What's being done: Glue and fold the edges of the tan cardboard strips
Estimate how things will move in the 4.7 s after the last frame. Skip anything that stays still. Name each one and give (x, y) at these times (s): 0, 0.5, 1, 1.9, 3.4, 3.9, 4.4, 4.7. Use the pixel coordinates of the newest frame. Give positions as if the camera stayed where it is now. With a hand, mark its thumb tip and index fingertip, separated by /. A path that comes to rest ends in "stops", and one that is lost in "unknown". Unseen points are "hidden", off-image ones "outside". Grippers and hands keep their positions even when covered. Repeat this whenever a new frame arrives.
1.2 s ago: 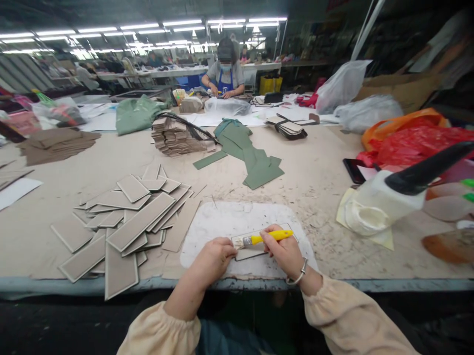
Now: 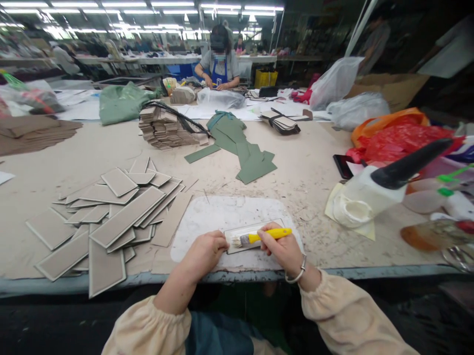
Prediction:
yellow-handled glue brush: (263, 236) (304, 227) (301, 225) (270, 232) (261, 233) (271, 232) (266, 234) (272, 231)
pale dark-edged backing strip: (245, 237) (255, 235) (256, 235) (243, 243) hidden hidden hidden (267, 251)
right hand: (261, 230)/(262, 234) (302, 220)/(303, 227) (301, 219)/(301, 224) (267, 226)/(266, 231) (260, 226)/(261, 232) (268, 225)/(268, 232) stops

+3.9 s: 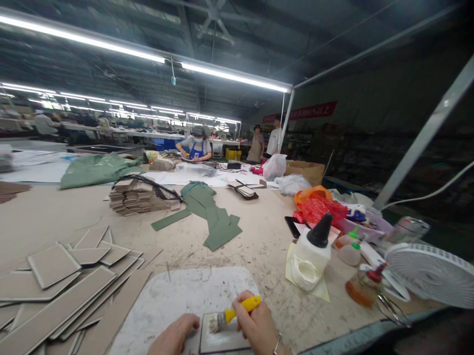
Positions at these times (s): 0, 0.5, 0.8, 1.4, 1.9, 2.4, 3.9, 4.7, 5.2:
yellow-handled glue brush: (236, 313) (231, 316) (236, 310) (238, 314) (244, 309) (258, 294) (241, 313) (237, 313) (240, 310)
tan cardboard strip: (118, 309) (118, 309) (118, 309) (118, 309) (118, 309) (118, 309) (130, 295) (162, 297) (163, 298)
right hand: (232, 303)/(233, 313) (230, 305)/(230, 312) (233, 304)/(234, 311) (234, 307)/(235, 315) (243, 303)/(243, 312) (256, 292)/(254, 285) (234, 349)/(233, 325) (229, 339)/(227, 324) (234, 329)/(230, 320)

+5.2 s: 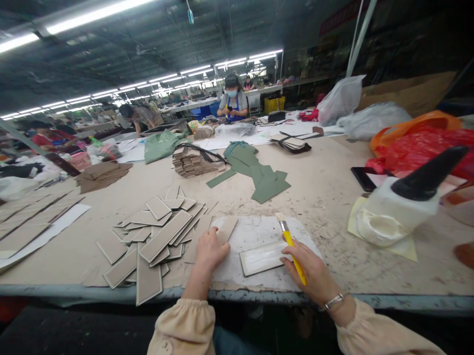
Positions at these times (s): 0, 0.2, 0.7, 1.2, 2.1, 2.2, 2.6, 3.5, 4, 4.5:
yellow-handled glue brush: (292, 248) (296, 242) (292, 234) (320, 230) (315, 237) (313, 238) stops
tan cardboard strip: (224, 231) (234, 228) (262, 244) (274, 243) (271, 251) stops
left hand: (223, 243)/(217, 230) (229, 243)/(224, 225) (247, 263)/(249, 239) (216, 248)/(218, 245) (241, 264)/(248, 267) (241, 264)/(248, 267) (242, 264)/(248, 268) (247, 273)/(245, 250) (242, 269)/(243, 259) (243, 267)/(248, 271)
right hand: (287, 261)/(283, 254) (289, 255)/(287, 247) (283, 240)/(285, 239) (306, 236)/(316, 234) (303, 243)/(309, 242) (303, 244)/(308, 243) stops

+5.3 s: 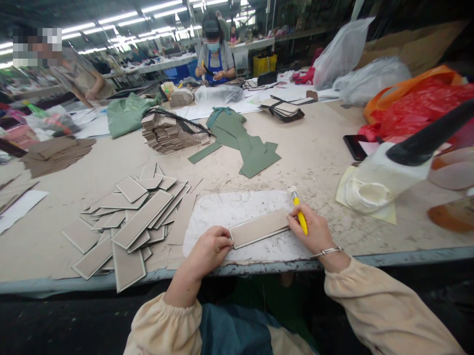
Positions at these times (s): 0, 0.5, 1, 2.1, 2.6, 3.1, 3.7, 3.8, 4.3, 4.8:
yellow-handled glue brush: (299, 211) (299, 211) (298, 212) (297, 212) (298, 211) (296, 213) (305, 209) (311, 205) (278, 233) (282, 231)
left hand: (230, 245)/(235, 247) (229, 244)/(236, 248) (230, 243)/(236, 248) (240, 245)/(233, 249) (239, 245)/(234, 248) (239, 244)/(236, 246) (240, 244)/(244, 235) (240, 244)/(245, 235) (249, 249)/(248, 233) (261, 267)/(248, 236)
right hand: (292, 218)/(293, 217) (292, 218)/(293, 218) (293, 218)/(291, 218) (292, 219)/(291, 219) (293, 220)/(292, 220) (292, 221)/(290, 221) (295, 216)/(296, 216) (299, 214)/(300, 214) (275, 241)/(274, 239) (275, 239)/(275, 238)

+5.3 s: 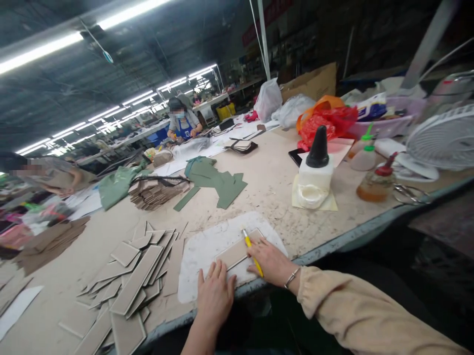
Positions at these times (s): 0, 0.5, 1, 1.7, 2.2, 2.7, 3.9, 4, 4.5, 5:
yellow-handled glue brush: (252, 251) (267, 231) (269, 223) (259, 230) (252, 232) (258, 231) (329, 197) (335, 194) (322, 190) (332, 187)
pale dark-edged backing strip: (237, 256) (244, 252) (236, 250) (245, 270) (227, 272) (133, 261) stops
tan cardboard strip: (236, 253) (243, 250) (236, 248) (245, 269) (227, 271) (133, 261) stops
pale dark-edged backing strip: hidden hidden hidden hidden hidden hidden (220, 196) (217, 204) (240, 255) (241, 253)
left hand: (231, 276)/(228, 265) (225, 267)/(223, 256) (226, 262)/(224, 267) (223, 292)/(224, 301) (200, 297)/(203, 306) (122, 265)/(124, 263) (208, 205)/(209, 205) (204, 214)/(204, 213) (222, 252)/(223, 250) (224, 271)/(225, 265)
right hand: (250, 271)/(248, 259) (260, 242)/(262, 238) (262, 228)/(263, 226) (249, 238)/(254, 236) (246, 240)/(248, 236) (252, 237)/(255, 239) unknown

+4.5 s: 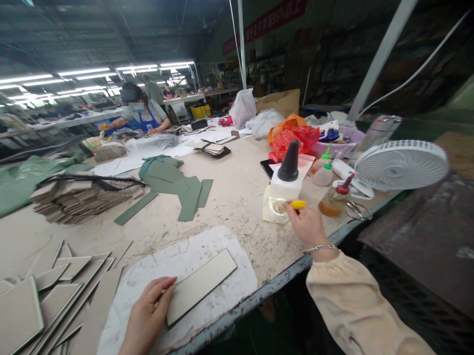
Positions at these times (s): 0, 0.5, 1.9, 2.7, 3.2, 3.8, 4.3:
yellow-handled glue brush: (292, 205) (301, 203) (237, 257) (196, 279) (229, 255) (222, 260) (200, 284)
left hand: (174, 288)/(176, 281) (174, 317)/(177, 304) (173, 324)/(182, 322) (174, 322)/(181, 324) stops
right hand: (286, 205)/(285, 206) (295, 201)/(293, 203) (231, 253)/(233, 253) (188, 283)/(193, 283) (221, 257)/(225, 261) (216, 260)/(221, 260) (193, 285)/(199, 284)

